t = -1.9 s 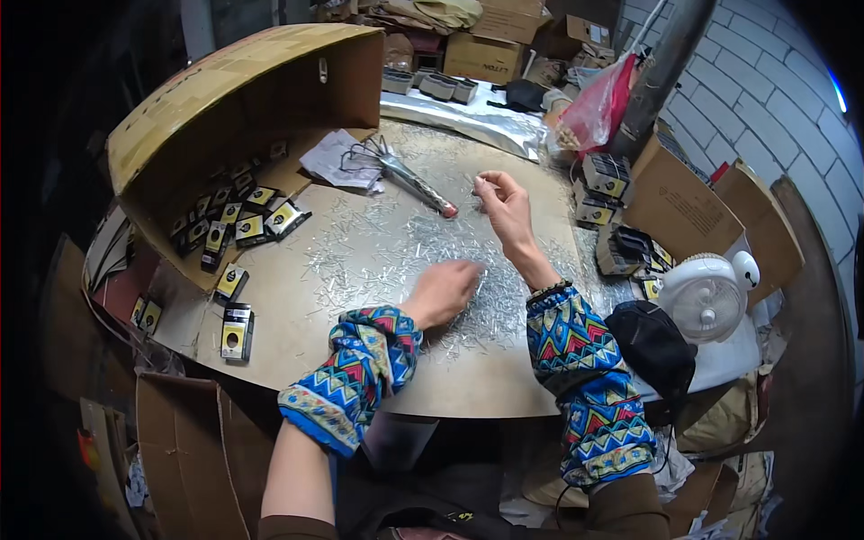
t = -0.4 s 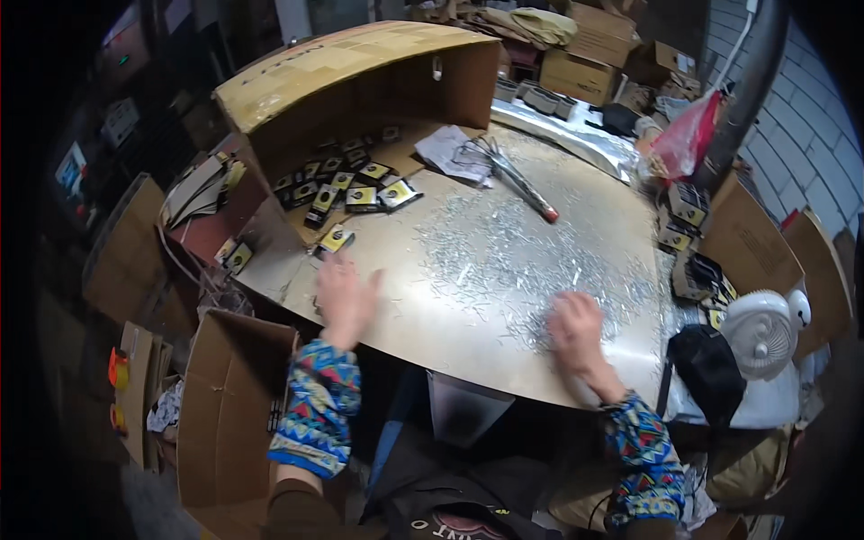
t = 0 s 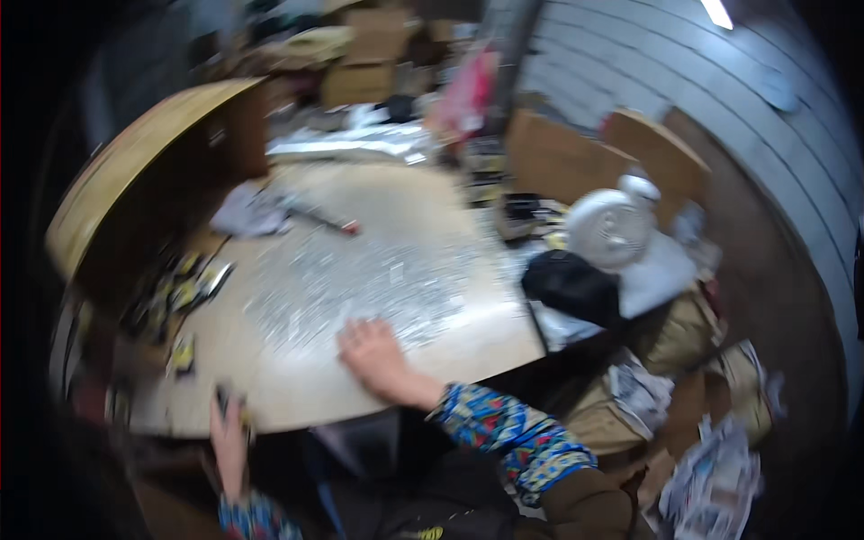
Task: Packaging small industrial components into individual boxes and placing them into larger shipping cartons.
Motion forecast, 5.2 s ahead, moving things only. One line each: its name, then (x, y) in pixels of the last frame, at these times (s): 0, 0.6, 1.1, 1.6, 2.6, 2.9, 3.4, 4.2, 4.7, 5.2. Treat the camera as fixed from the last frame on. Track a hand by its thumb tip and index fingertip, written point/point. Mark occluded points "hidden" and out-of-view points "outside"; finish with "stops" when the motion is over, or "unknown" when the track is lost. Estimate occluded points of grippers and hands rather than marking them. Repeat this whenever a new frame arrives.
small black and yellow box: (235, 410) (320, 475) (373, 501) (396, 499) (365, 492) (361, 479) (368, 468) (361, 462) (224, 386) (127, 407)
pile of small silver nails: (365, 294) (369, 298) (352, 303) (334, 310) (331, 302) (331, 302) (331, 302) (331, 302) (331, 302) (336, 294)
left hand: (233, 402)/(223, 386) (299, 456)/(303, 447) (366, 484)/(362, 477) (387, 483)/(380, 477) (383, 498)/(339, 477) (385, 483)/(337, 460) (381, 467)/(350, 450) (384, 459)/(350, 443) (232, 390)/(218, 377) (170, 377)/(188, 343)
right hand: (345, 357)/(343, 332) (373, 352)/(366, 334) (357, 335)/(354, 313) (364, 435)/(348, 413) (392, 492)/(383, 482) (380, 477)/(369, 462) (373, 471)/(362, 448) (381, 450)/(369, 443) (375, 375)/(363, 360) (327, 345)/(313, 332)

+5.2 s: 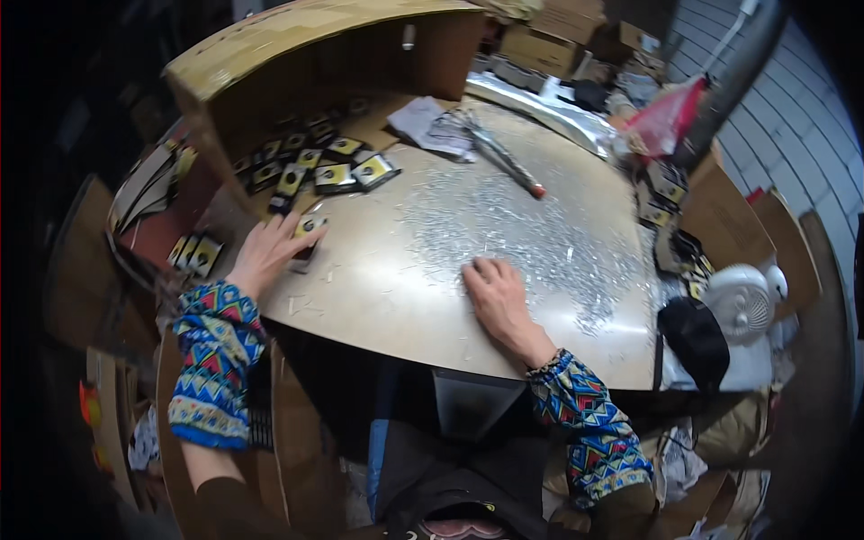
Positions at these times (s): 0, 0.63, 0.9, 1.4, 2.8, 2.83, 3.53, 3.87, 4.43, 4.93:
small black and yellow box: (308, 235) (317, 260) (342, 352) (438, 450) (430, 459) (428, 460) (449, 434) (450, 430) (452, 425) (453, 419)
left hand: (274, 246)/(316, 221) (319, 282)/(306, 242) (333, 325)/(341, 318) (440, 441)/(441, 430) (444, 468)/(425, 437) (440, 469)/(419, 437) (466, 439)/(436, 411) (463, 435)/(445, 409) (461, 429)/(439, 399) (463, 424)/(443, 400)
right hand: (475, 288)/(468, 269) (495, 303)/(493, 283) (507, 302)/(506, 286) (491, 316)/(487, 287) (464, 465)/(453, 450) (465, 466)/(457, 450) (460, 440)/(461, 423) (461, 436)/(460, 419) (462, 426)/(459, 412) (463, 424)/(463, 414)

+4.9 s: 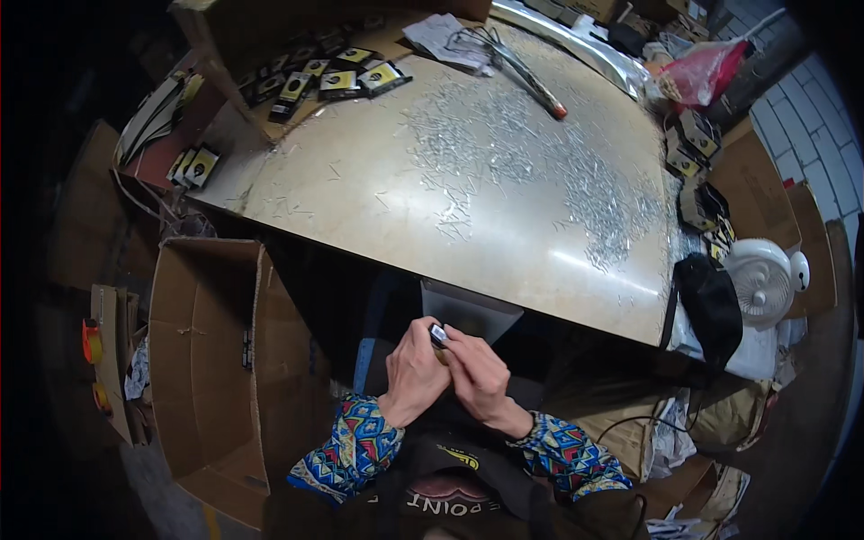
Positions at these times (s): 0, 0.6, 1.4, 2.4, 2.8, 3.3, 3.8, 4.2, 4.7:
small black and yellow box: (439, 342) (322, 199) (203, 184) stops
small black and yellow box: (290, 93) (290, 93) (353, 122) (435, 387) (430, 383) (421, 392) (435, 341) (435, 341) (449, 353)
left hand: (450, 350)/(432, 321) (310, 216)/(299, 195) (355, 129)/(334, 104) (435, 374)/(439, 360) (443, 388)/(433, 366) (432, 406)/(419, 359) (444, 361)/(422, 313) (446, 359)/(424, 313) (458, 362)/(439, 315)
right hand: (449, 349)/(449, 337) (493, 271)/(489, 247) (517, 219)/(520, 198) (464, 308)/(471, 272) (486, 341)/(469, 324) (450, 383)/(445, 368) (472, 340)/(473, 319) (464, 337)/(463, 317) (460, 336)/(464, 318)

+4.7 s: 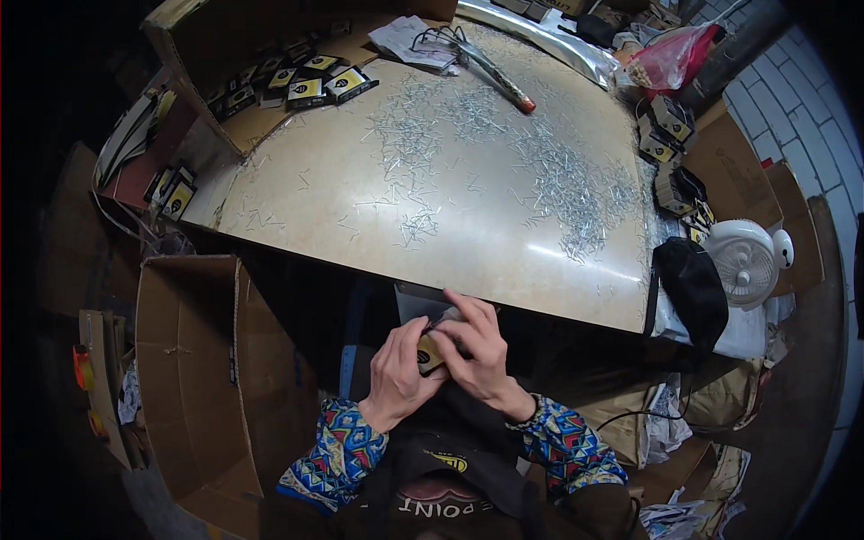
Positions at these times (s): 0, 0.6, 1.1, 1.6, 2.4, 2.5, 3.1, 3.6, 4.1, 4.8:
small black and yellow box: (431, 351) (423, 343) (425, 345) (428, 341) (437, 324) (431, 329) (428, 329) (424, 330) (463, 265) (196, 179)
left hand: (442, 360)/(418, 313) (445, 356)/(410, 303) (446, 364)/(422, 315) (443, 351)/(416, 305) (446, 348)/(418, 294) (447, 347)/(415, 290) (444, 337)/(418, 298) (436, 340)/(417, 304) (471, 267)/(453, 232) (312, 118)/(311, 84)
right hand: (441, 333)/(444, 315) (444, 345)/(439, 324) (446, 350)/(446, 314) (446, 337)/(455, 313) (466, 309)/(464, 297) (463, 310)/(461, 299) (441, 328)/(440, 308) (437, 330)/(436, 313) (511, 254)/(509, 234) (409, 186)/(408, 159)

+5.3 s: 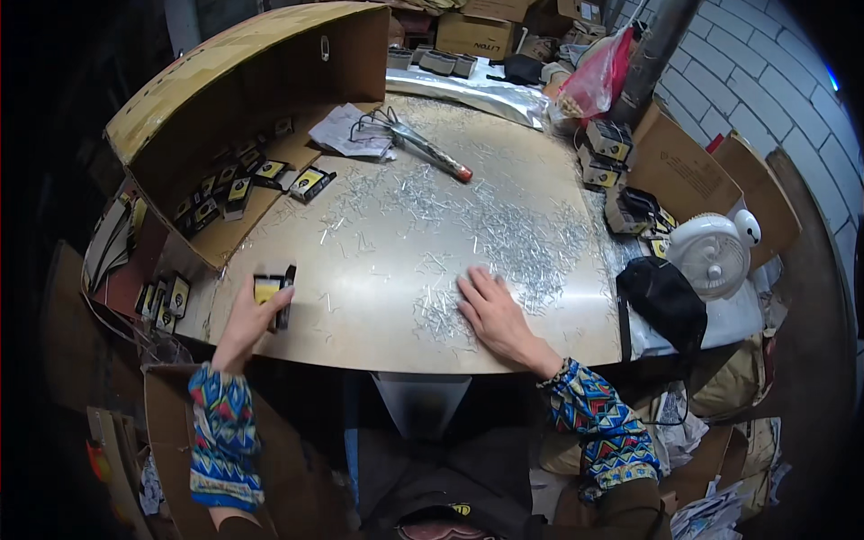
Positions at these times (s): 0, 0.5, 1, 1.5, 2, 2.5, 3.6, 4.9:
small black and yellow box: (271, 293) (402, 457) (416, 456) (405, 465) (411, 416) (404, 419) (403, 404) (466, 347)
left hand: (280, 292)/(271, 281) (400, 440)/(398, 430) (427, 456)/(421, 436) (424, 477)/(396, 438) (427, 436)/(386, 395) (425, 426)/(395, 393) (427, 414)/(386, 372) (439, 387)/(401, 348)
right hand: (458, 307)/(454, 284) (399, 361)/(400, 328) (445, 413)/(424, 403) (426, 458)/(418, 445) (441, 401)/(438, 394) (419, 403)/(417, 392) (441, 380)/(440, 371) (501, 339)/(496, 320)

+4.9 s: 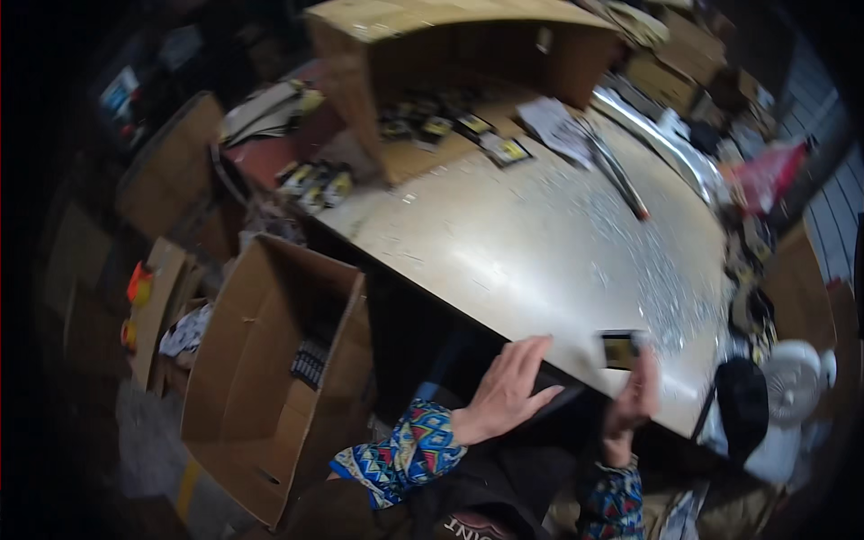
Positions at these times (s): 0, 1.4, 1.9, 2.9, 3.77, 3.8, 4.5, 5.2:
small black and yellow box: (622, 350) (368, 177) stops
small black and yellow box: (508, 151) (507, 211) (452, 366) (484, 443) (474, 425) (477, 423) (514, 399) (510, 392)
left hand: (553, 381)/(544, 332) (500, 233)/(486, 205) (438, 336)/(451, 335) (487, 431)/(485, 417) (482, 444)/(470, 407) (487, 444)/(475, 401) (522, 420)/(503, 371) (511, 409)/(506, 366)
right hand: (621, 364)/(626, 346) (580, 304)/(583, 291) (571, 278)/(571, 261) (537, 396)/(530, 373) (512, 426)/(508, 415) (511, 426)/(508, 417) (535, 398)/(534, 388) (518, 394)/(521, 385)

